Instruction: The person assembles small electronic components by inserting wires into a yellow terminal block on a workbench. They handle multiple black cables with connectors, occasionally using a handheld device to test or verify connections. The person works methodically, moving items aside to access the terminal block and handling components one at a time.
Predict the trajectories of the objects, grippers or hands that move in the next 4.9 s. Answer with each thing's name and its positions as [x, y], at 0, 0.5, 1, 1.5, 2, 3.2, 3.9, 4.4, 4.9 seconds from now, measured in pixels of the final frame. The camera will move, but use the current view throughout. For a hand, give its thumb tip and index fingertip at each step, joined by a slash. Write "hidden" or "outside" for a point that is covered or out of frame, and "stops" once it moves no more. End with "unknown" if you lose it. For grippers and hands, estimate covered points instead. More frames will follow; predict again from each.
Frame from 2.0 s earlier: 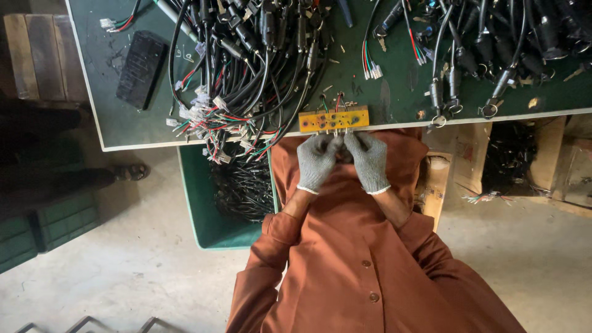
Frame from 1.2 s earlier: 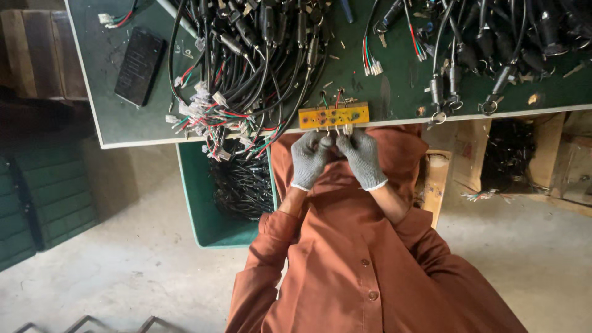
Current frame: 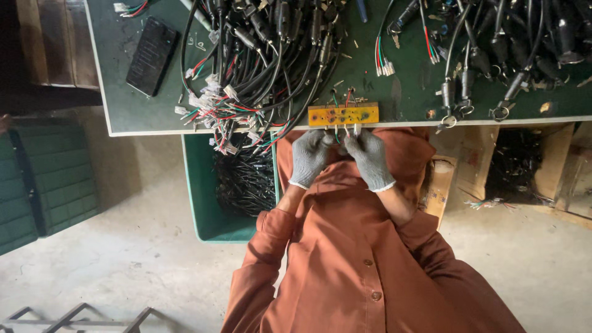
black key switch with cable: [340, 151] [339, 151] [339, 148] [352, 152] [352, 190] [354, 169] [344, 173] [352, 175] [350, 174]
left hand: [331, 133]/[328, 139] [331, 131]/[329, 138] [331, 127]/[329, 135] [343, 134]/[331, 138] [343, 139]/[330, 138] [353, 173]/[350, 166] [355, 174]/[355, 168] [360, 187]/[361, 160] [350, 134]/[341, 137]
right hand: [346, 138]/[346, 138] [347, 135]/[347, 133] [345, 132]/[345, 134] [356, 143]/[360, 141] [370, 190]/[373, 189] [368, 177]/[370, 164] [368, 173]/[367, 168] [366, 174]/[371, 175] [353, 179]/[357, 180]

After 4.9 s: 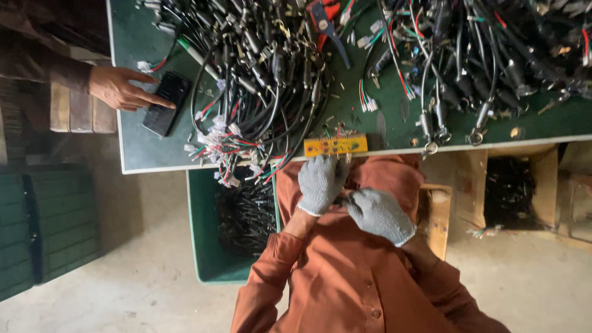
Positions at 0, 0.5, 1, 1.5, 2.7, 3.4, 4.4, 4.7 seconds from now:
black key switch with cable: [346, 198] [349, 196] [378, 189] [348, 204] stops
left hand: [343, 160]/[335, 164] [354, 198]/[352, 193] [362, 219]/[354, 185] [340, 168]/[334, 167] [336, 161]/[329, 163] [335, 163]/[329, 167] [352, 214]/[350, 194] [349, 199]/[339, 199]
right hand: [349, 204]/[354, 204] [355, 198]/[358, 197] [392, 179]/[392, 182] [357, 203]/[365, 214] [356, 203]/[362, 207] [354, 205]/[355, 206] [355, 205]/[356, 213] [359, 203]/[352, 196]

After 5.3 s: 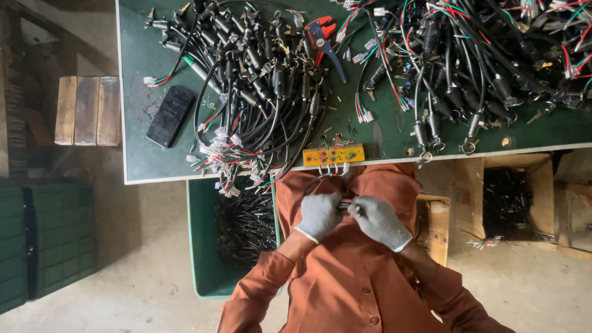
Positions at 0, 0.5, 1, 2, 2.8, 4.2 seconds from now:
black key switch with cable: [345, 206] [355, 203] [351, 206] [351, 202] [355, 201] [372, 217]
left hand: [344, 209]/[336, 207] [349, 208]/[344, 191] [342, 174]/[333, 176] [347, 213]/[349, 200] [344, 209]/[340, 178] [359, 238]/[348, 230]
right hand: [353, 207]/[355, 209] [368, 193]/[369, 199] [353, 210]/[351, 211] [370, 202]/[365, 202] [372, 190]/[366, 199] [362, 221]/[357, 213]

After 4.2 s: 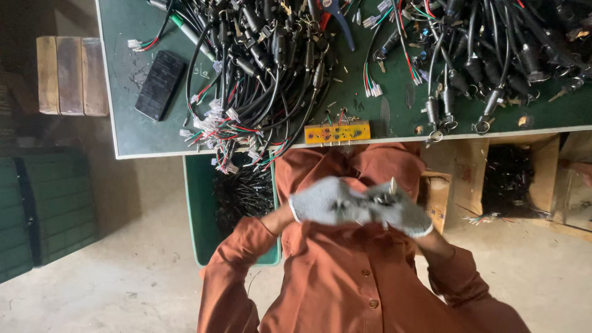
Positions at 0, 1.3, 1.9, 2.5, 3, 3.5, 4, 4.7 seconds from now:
black key switch with cable: [375, 199] [449, 198] hidden hidden hidden hidden hidden hidden
left hand: [361, 221]/[350, 213] [331, 107]/[327, 87] [338, 116]/[332, 98] [328, 122]/[337, 96] [260, 108]/[254, 85] [125, 95]/[109, 89] [144, 98]/[130, 94] [157, 69]/[115, 94]
right hand: [364, 202]/[359, 194] [436, 181]/[439, 185] [433, 129]/[436, 124] [422, 153]/[419, 158] [408, 134]/[416, 131] [398, 142]/[401, 136] [399, 138]/[402, 134] [400, 134]/[402, 131]

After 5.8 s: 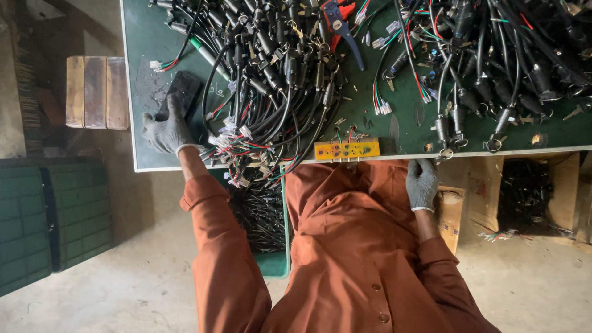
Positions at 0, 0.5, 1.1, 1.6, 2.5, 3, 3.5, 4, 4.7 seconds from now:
left hand: [171, 89]/[135, 109] [160, 99]/[136, 109] [162, 97]/[135, 109] [160, 91]/[134, 110] [175, 79]/[170, 89] [142, 114]/[129, 102] [158, 114]/[138, 103] [148, 117]/[139, 104] [180, 90]/[185, 71]

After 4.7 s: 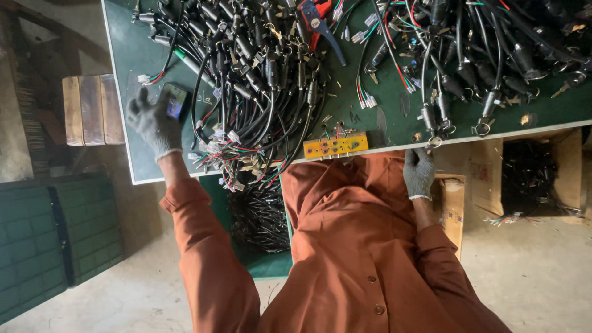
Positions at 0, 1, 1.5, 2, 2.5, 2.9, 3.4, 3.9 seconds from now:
black smartphone: [169, 111] [171, 110] [173, 124] [226, 125] [354, 109] [354, 97] stops
left hand: [165, 100]/[168, 81] [186, 110]/[159, 85] [184, 105]/[170, 101] [231, 119]/[225, 114] [347, 93]/[346, 93] [326, 123]/[320, 105] [367, 135]/[347, 94] [352, 115]/[344, 86]
right hand: [407, 142]/[410, 138] [409, 142]/[411, 138] [410, 146]/[412, 141] [394, 160]/[394, 155] [370, 188]/[368, 177] [440, 108]/[450, 97] [456, 93]/[470, 81] [451, 101]/[459, 93]

